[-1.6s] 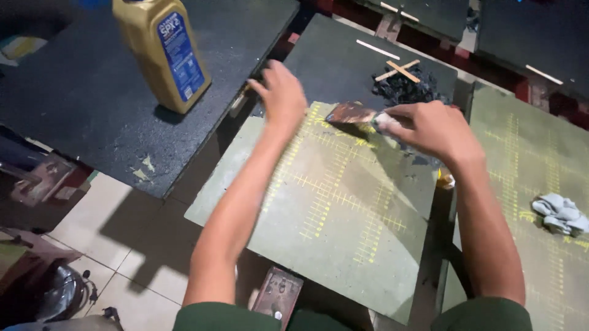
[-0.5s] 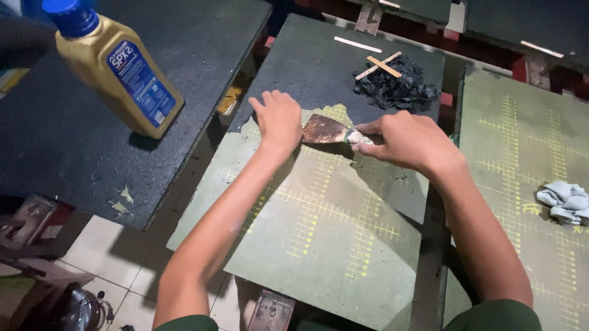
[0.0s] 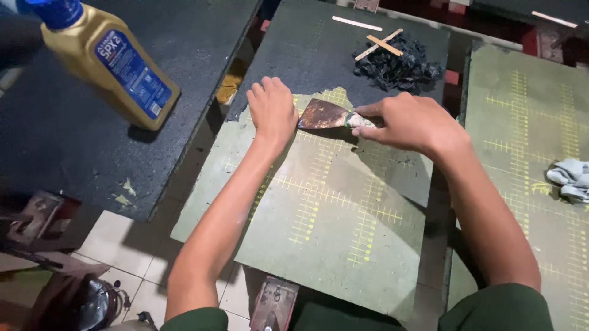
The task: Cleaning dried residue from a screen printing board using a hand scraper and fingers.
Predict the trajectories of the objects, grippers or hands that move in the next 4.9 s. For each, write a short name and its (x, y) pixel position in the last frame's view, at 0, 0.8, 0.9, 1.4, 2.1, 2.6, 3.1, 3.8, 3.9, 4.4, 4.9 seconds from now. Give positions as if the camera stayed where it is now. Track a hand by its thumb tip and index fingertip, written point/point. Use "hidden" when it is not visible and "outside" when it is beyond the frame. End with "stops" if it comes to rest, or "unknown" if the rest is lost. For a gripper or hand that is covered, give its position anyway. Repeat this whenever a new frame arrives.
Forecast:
rusty hand scraper with paint-spattered handle: (348, 119) (352, 119) (355, 119) (383, 122) (448, 115) (456, 117) (448, 122) (438, 130) (440, 130) (449, 126) (446, 122)
left hand: (287, 100)/(279, 96) (290, 93)/(280, 97) (288, 92)/(278, 96) (274, 72)/(272, 84) (288, 93)/(272, 89) (282, 87)/(278, 96) (294, 92)/(286, 92) (287, 87)/(269, 90) (285, 87)/(270, 93) (279, 85)/(271, 91) (286, 81)/(281, 90)
right hand: (361, 132)/(362, 116) (364, 131)/(365, 115) (366, 130)/(367, 115) (393, 129)/(393, 107) (460, 130)/(467, 100) (471, 139)/(479, 112) (462, 141)/(473, 114) (451, 147)/(459, 118) (455, 147)/(461, 118) (463, 144)/(473, 111) (459, 141)/(468, 109)

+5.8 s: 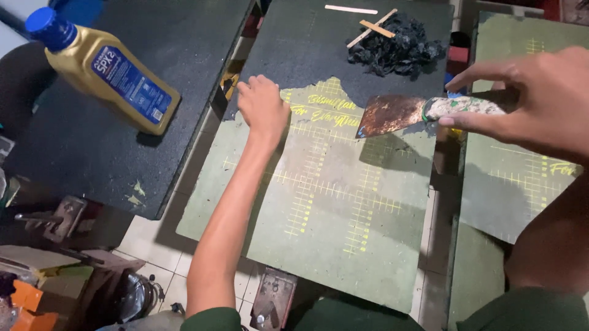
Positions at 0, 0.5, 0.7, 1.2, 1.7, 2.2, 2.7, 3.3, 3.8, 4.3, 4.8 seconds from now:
rusty hand scraper with paint-spattered handle: (427, 110) (431, 113) (429, 114) (431, 119) (441, 117) (430, 119) (441, 119) (444, 117) (433, 122) (430, 119) (415, 123)
small scrap of black dried residue: hidden hidden hidden hidden hidden hidden hidden (269, 93) (242, 80) (214, 66) (228, 66)
left hand: (274, 99)/(264, 94) (265, 84)/(263, 81) (259, 76)/(259, 77) (274, 92)/(262, 90) (261, 85)/(270, 91) (272, 96)/(268, 96) (269, 102)/(263, 80) (258, 78)/(270, 90) (271, 93)/(267, 89) (219, 67)/(213, 65) (270, 82)/(252, 69)
right hand: (440, 129)/(453, 93) (446, 133)/(455, 92) (445, 134)/(454, 87) (448, 142)/(454, 96) (460, 140)/(466, 94) (451, 142)/(459, 94) (464, 145)/(467, 92) (464, 143)/(468, 92) (451, 147)/(455, 96) (451, 145)/(453, 95) (435, 145)/(439, 97)

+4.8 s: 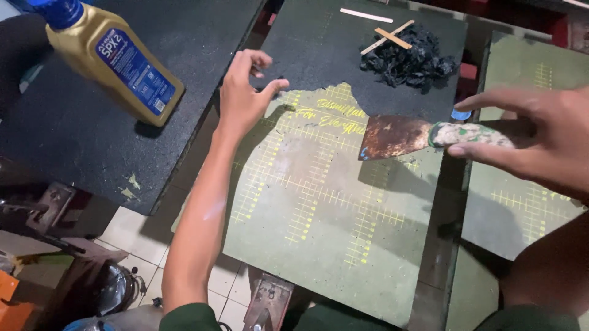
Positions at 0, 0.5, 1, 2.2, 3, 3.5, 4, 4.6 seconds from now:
rusty hand scraper with paint-spattered handle: (433, 135) (401, 126) (362, 130) (347, 152) stops
small scrap of black dried residue: (241, 58) (255, 60) (269, 61) (338, 118) (336, 118) (331, 123) (327, 122) (308, 90)
left hand: (284, 79)/(267, 64) (291, 80)/(289, 86) (258, 56)/(271, 61) (334, 122)/(338, 117) (333, 117)/(333, 122) (329, 121)/(333, 122) (326, 120)/(325, 122) (303, 87)/(311, 91)
right hand: (453, 160)/(460, 111) (413, 139)/(419, 106) (379, 146)/(388, 133) (346, 119)/(346, 117) (337, 112)/(330, 125) (336, 112)/(338, 124) (339, 115)/(334, 129) (355, 92)/(347, 99)

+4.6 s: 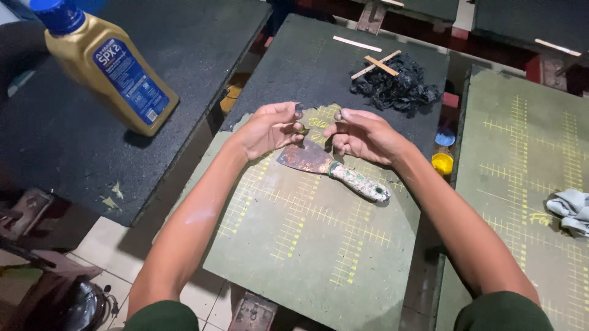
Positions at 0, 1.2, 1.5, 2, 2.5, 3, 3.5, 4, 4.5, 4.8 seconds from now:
small scrap of black dried residue: (299, 109) (320, 125) (321, 128) (323, 133) (314, 127) (320, 131) (323, 133) hidden hidden hidden
left hand: (295, 106)/(303, 110) (312, 132)/(320, 124) (314, 135)/(319, 127) (318, 137)/(320, 133) (312, 128)/(316, 132) (315, 133)/(319, 135) (321, 138)/(323, 134) (314, 127)/(321, 130) (313, 121)/(315, 119) (305, 112)/(311, 115)
right hand: (344, 113)/(336, 120) (327, 124)/(325, 123) (323, 127)/(324, 130) (326, 136)/(329, 137) (325, 136)/(322, 122) (320, 141)/(319, 122) (326, 132)/(326, 129) (328, 127)/(328, 120) (331, 123)/(326, 120) (326, 129)/(323, 121)

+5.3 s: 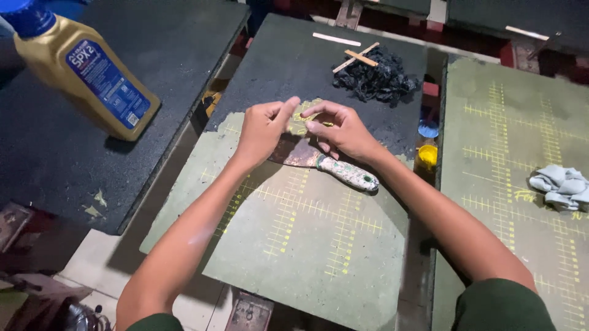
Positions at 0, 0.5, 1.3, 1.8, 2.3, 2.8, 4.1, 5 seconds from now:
left hand: (294, 104)/(288, 131) (302, 121)/(282, 122) (295, 101)/(276, 118) (291, 107)/(291, 88) (294, 108)/(294, 99) (302, 118)/(292, 107) (275, 96)/(281, 88) (268, 107)/(270, 106)
right hand: (307, 127)/(303, 116) (306, 130)/(302, 116) (304, 130)/(298, 120) (301, 128)/(297, 118) (301, 129)/(297, 117) (305, 129)/(303, 116) (310, 118)/(309, 117) (341, 107)/(345, 103)

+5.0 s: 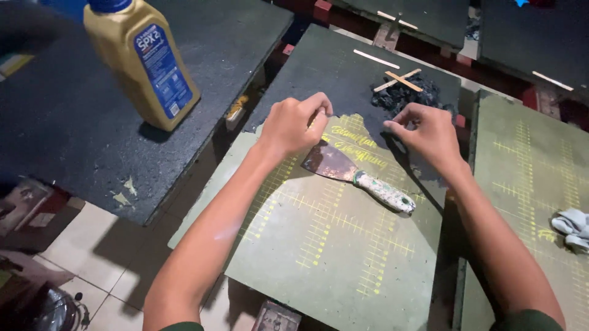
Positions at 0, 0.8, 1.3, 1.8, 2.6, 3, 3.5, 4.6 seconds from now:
rusty hand scraper with paint-spattered handle: (357, 177) (357, 179) (373, 170) (341, 154) (302, 136) (308, 144) (323, 139) (315, 137)
left hand: (323, 117)/(324, 116) (307, 115)/(317, 87) (264, 102)/(277, 95) (293, 122)/(289, 120) (284, 106)/(289, 100) (288, 114)/(286, 117) (290, 116)/(283, 112) (291, 112)/(290, 111)
right hand: (387, 126)/(391, 123) (372, 201)/(382, 181) (391, 188)/(401, 166) (357, 172)/(355, 173) (301, 135)/(321, 123) (288, 123)/(297, 130) (334, 148)/(331, 147) (322, 152)/(322, 150)

